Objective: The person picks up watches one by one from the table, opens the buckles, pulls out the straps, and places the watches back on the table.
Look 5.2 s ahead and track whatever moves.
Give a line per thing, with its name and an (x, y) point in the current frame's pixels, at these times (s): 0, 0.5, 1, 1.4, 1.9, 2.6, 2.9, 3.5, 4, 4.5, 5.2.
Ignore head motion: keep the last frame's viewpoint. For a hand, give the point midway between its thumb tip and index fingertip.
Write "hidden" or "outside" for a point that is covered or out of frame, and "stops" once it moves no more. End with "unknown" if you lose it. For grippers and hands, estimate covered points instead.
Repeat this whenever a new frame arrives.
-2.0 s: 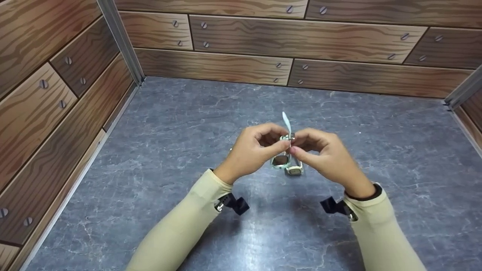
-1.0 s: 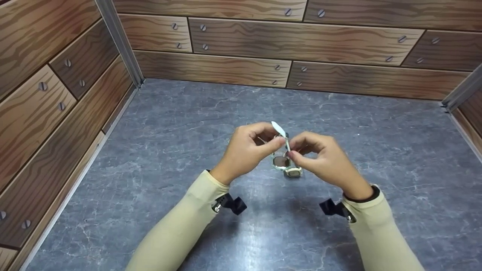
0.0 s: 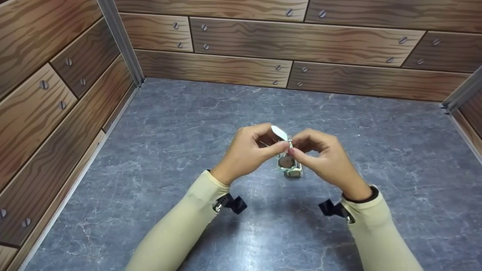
mint green wristwatch: (286, 156) (287, 155) (286, 152) (283, 152) (274, 159) (262, 164) stops
left hand: (293, 147) (291, 143) (284, 132) (280, 130) (274, 140) (267, 151) (266, 151) (265, 132) (262, 123) (263, 128) (269, 150)
right hand: (294, 153) (295, 154) (301, 148) (303, 142) (292, 146) (275, 154) (276, 152) (310, 137) (330, 132) (321, 139) (305, 162)

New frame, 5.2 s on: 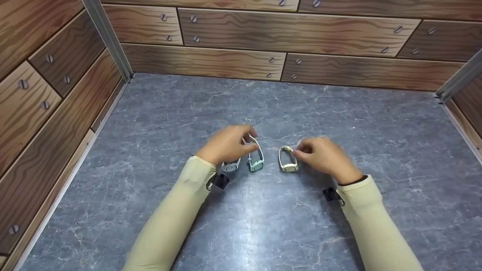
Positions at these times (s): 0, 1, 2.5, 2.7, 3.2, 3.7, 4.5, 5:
pale yellow wristwatch: (288, 160) (294, 146) (299, 140) (297, 142) (290, 149) (286, 149) (289, 151) (288, 153)
left hand: (264, 146) (269, 147) (284, 134) (285, 135) (286, 146) (286, 148) (288, 152) (289, 153)
right hand: (300, 156) (308, 149) (314, 142) (312, 143) (305, 148) (302, 150) (295, 152) (293, 156)

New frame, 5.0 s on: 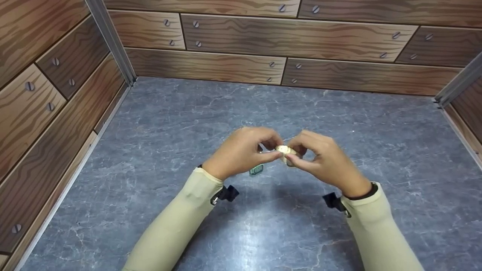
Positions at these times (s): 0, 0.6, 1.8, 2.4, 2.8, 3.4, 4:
right hand: (292, 158) (292, 158) (292, 160) (293, 160) (295, 159) (298, 157) (301, 154)

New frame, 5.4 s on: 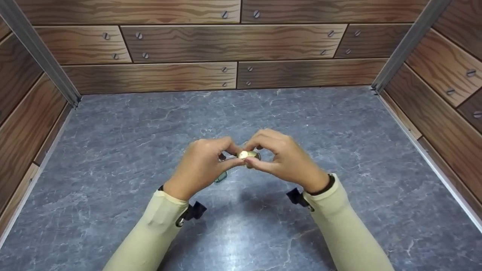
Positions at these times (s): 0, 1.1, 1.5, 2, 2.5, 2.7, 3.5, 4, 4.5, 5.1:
left hand: (250, 162) (249, 159) (250, 159) (250, 160) (250, 155) (250, 153) (255, 147) (255, 155) (257, 158) (259, 163)
right hand: (251, 160) (253, 162) (253, 161) (252, 161) (253, 158) (254, 156) (257, 155) (260, 154) (257, 159) (260, 164)

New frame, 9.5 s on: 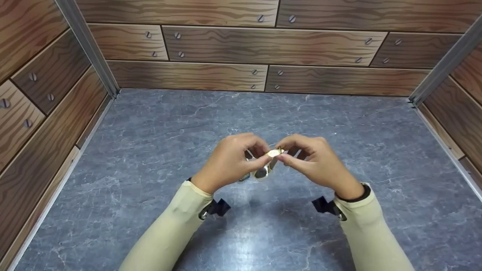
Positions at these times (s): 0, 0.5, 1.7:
pale yellow wristwatch: (269, 162) (273, 170) (275, 170)

